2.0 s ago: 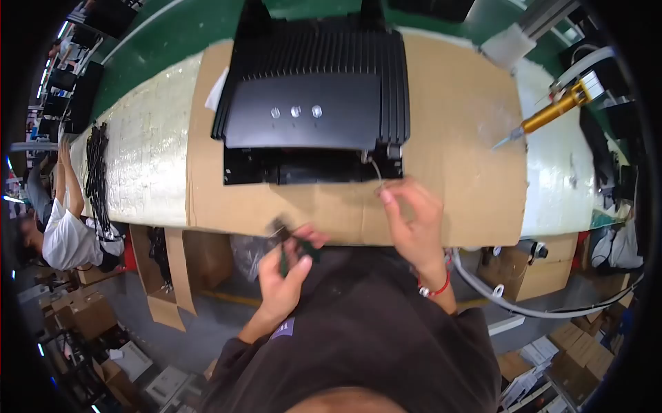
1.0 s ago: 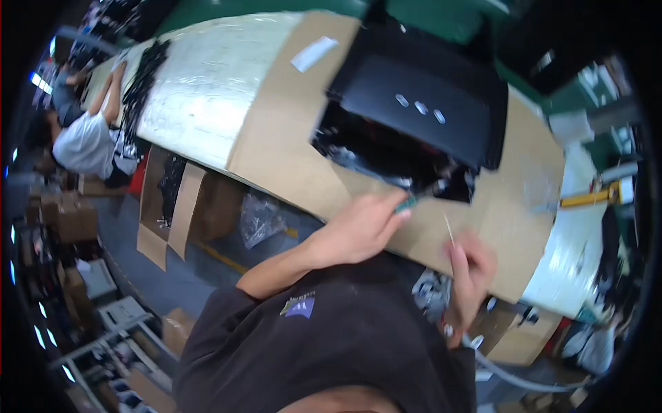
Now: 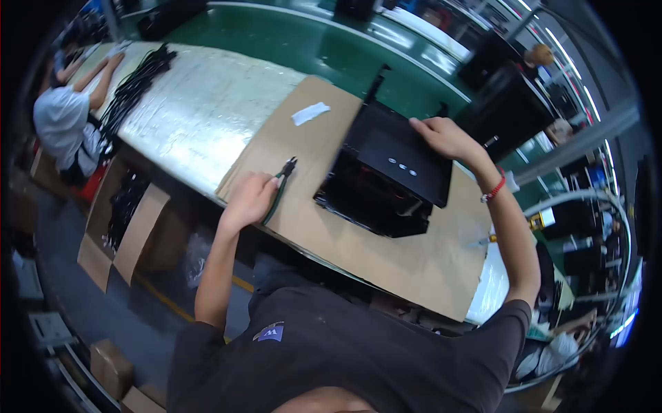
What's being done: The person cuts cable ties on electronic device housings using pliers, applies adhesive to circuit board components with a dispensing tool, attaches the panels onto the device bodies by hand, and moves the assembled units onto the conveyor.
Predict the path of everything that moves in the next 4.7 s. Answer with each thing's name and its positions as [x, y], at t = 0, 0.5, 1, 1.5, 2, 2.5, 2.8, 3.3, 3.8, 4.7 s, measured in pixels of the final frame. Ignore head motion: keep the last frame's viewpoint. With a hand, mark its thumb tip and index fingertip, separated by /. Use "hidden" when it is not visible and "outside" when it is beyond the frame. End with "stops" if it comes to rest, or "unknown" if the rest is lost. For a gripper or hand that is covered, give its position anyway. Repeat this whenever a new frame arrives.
green-handled cutting pliers: [280, 184] [294, 175] stops
gold adhesive dispenser: [533, 222] [533, 222] [517, 229] [506, 228] [474, 218] [470, 219] [470, 221] stops
black panel with circuit board: [405, 155] [357, 237] [355, 261] [349, 263] [349, 260] [348, 262] [347, 261] [347, 259] [345, 261] [353, 263]
left hand: [270, 177]/[268, 185] [328, 239]/[364, 242] [349, 271]/[357, 253] [344, 274]/[352, 247] [345, 280]/[355, 255] [347, 279]/[355, 265] [345, 278]/[353, 264] [346, 277]/[354, 251] [342, 280]/[350, 247] [341, 252]/[360, 252]
right hand: [412, 120]/[425, 140] [374, 268]/[389, 261] [502, 222]/[510, 224] [501, 227]/[516, 215] [469, 217]/[492, 206] [471, 216]/[492, 207] [472, 216]/[492, 211] [470, 219]/[488, 212] [468, 220]/[489, 213] [468, 225]/[491, 219]

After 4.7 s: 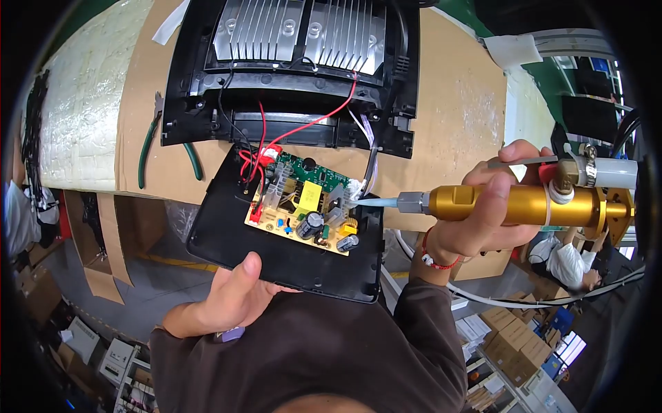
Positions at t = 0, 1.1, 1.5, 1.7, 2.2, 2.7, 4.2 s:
gold adhesive dispenser: [512, 204] [505, 104] [486, 92] [483, 90] [485, 98] [489, 111] [516, 199]
black panel with circuit board: [292, 222] [289, 208] stops
left hand: [241, 254]/[285, 224] [282, 264]/[282, 224] [289, 260]/[290, 233] [290, 265]/[294, 236] [288, 261]/[300, 233] [286, 259]/[297, 232] [270, 257]/[270, 225]
right hand: [502, 171]/[543, 148] [499, 65]/[518, 51] [454, 46]/[515, 41] [440, 48]/[504, 39] [458, 49]/[510, 34] [460, 65]/[511, 45] [564, 146]/[588, 110]

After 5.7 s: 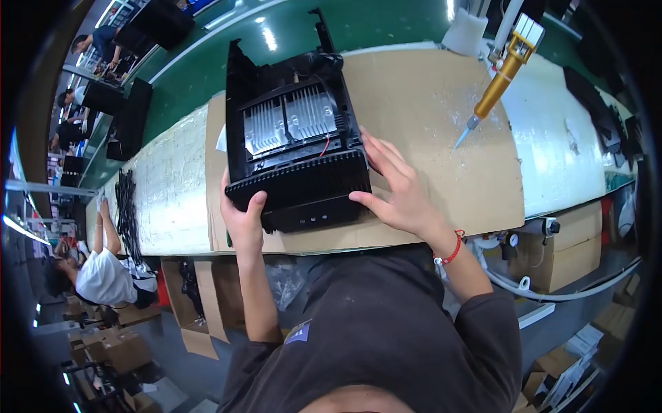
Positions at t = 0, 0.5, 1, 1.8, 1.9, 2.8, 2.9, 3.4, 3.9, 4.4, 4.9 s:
black device housing: [292, 129] [275, 115] [284, 34] [262, 28] [260, 27] [232, 19] [231, 19] [241, 50] [237, 48] [262, 35] [247, 27]
black panel with circuit board: [302, 196] [253, 45] outside outside outside outside outside outside outside outside outside
left hand: [264, 190]/[236, 165] [93, 64]/[142, 81] outside outside outside [181, 14]/outside [189, 11]/outside [168, 6]/[147, 8] outside/[154, 9] [117, 42]/[129, 8] [136, 25]/outside
right hand: [357, 192]/[363, 138] outside unknown

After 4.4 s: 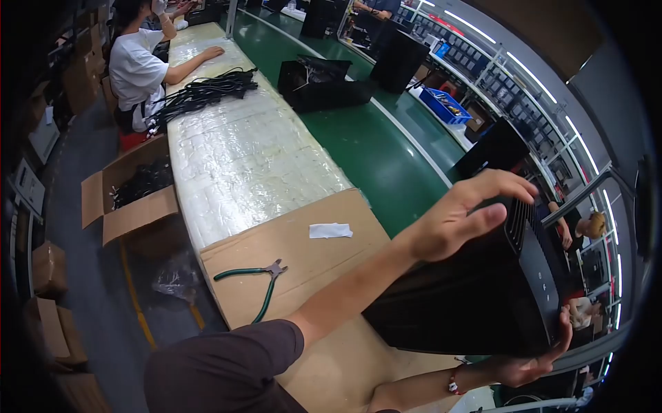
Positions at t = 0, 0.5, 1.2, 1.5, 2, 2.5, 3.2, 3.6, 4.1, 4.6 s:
black device housing: [455, 299] [442, 304] [442, 312] [410, 319] [385, 312] [452, 323] [477, 256] [497, 241] [500, 250] [511, 262]
black panel with circuit board: [538, 274] [526, 278] [526, 285] [506, 275] [489, 263] [517, 286] [521, 235] [541, 207] [548, 216] [550, 223]
left hand: [504, 220]/[529, 200] [499, 194]/[521, 188] [501, 208]/[513, 181] [498, 221]/[524, 218] [518, 197]/[521, 195] [525, 330]/[508, 218] [493, 201]/[498, 184] [479, 225]/[476, 205] [462, 204]/[454, 205] [285, 82]/[283, 82]
right hand: [552, 365]/[570, 315] [551, 350]/[568, 300] [542, 353]/[568, 311] [544, 372]/[562, 297] [562, 349]/[566, 295] [545, 382]/[553, 346] [538, 294]/[543, 274] [507, 273]/[510, 275] [510, 271]/[523, 273] [357, 128]/[355, 134]

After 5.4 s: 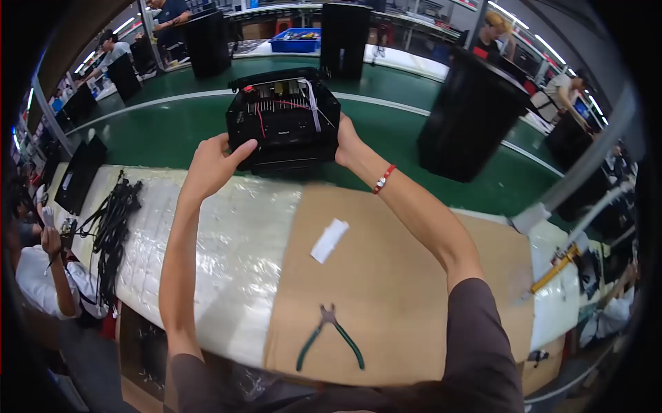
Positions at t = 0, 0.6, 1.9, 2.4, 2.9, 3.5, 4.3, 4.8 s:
green-handled cutting pliers: [329, 330] [329, 330] [442, 364] [455, 347] [460, 351] [410, 400] [359, 352] [359, 352]
black device housing: [283, 126] [448, 307] [453, 295] stops
black panel with circuit board: [277, 80] [465, 277] [471, 298] [471, 298] [471, 298] [471, 298] [471, 290] [464, 296]
thin white cable tie: [327, 119] [484, 323] [480, 332] [478, 336] hidden hidden hidden hidden
left hand: [253, 142]/[239, 146] [419, 364]/[386, 341] [445, 378]/[444, 359] [461, 352]/[453, 341] [459, 362]/[451, 357] outside/[405, 403] [341, 329]/[338, 317] [278, 253]/[276, 233]
right hand: [328, 106]/[303, 114] [492, 294]/[478, 281] [487, 342]/[481, 348] [481, 343]/[482, 347] [493, 364]/[488, 371] [307, 310]/[313, 300] [499, 273]/[503, 256] [490, 267]/[492, 265]

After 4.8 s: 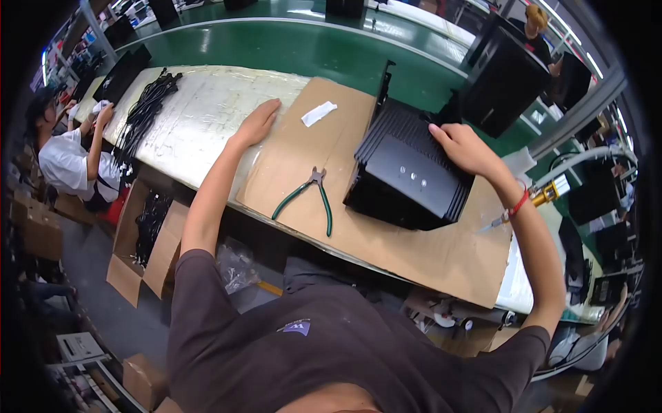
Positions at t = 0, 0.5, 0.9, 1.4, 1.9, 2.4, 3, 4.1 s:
gold adhesive dispenser: [533, 200] [533, 200] [533, 200] [533, 200] [527, 201] [505, 213] [489, 209] [486, 208]
black panel with circuit board: [416, 165] [403, 228] [401, 243] [386, 257] [381, 252] [379, 261] [375, 266] [371, 270]
left hand: [275, 114]/[278, 101] [271, 113]/[277, 117] [242, 111]/[250, 107] [377, 256]/[396, 257] [373, 268]/[383, 252] [374, 272]/[387, 255] [376, 278]/[381, 270] [368, 284]/[375, 270]
right hand: [432, 126]/[444, 140] [432, 232]/[453, 233] [419, 263]/[439, 260] [412, 281]/[424, 272] [511, 196]/[516, 195] [497, 210]/[515, 195] [487, 204]/[507, 194] [486, 206]/[506, 196]

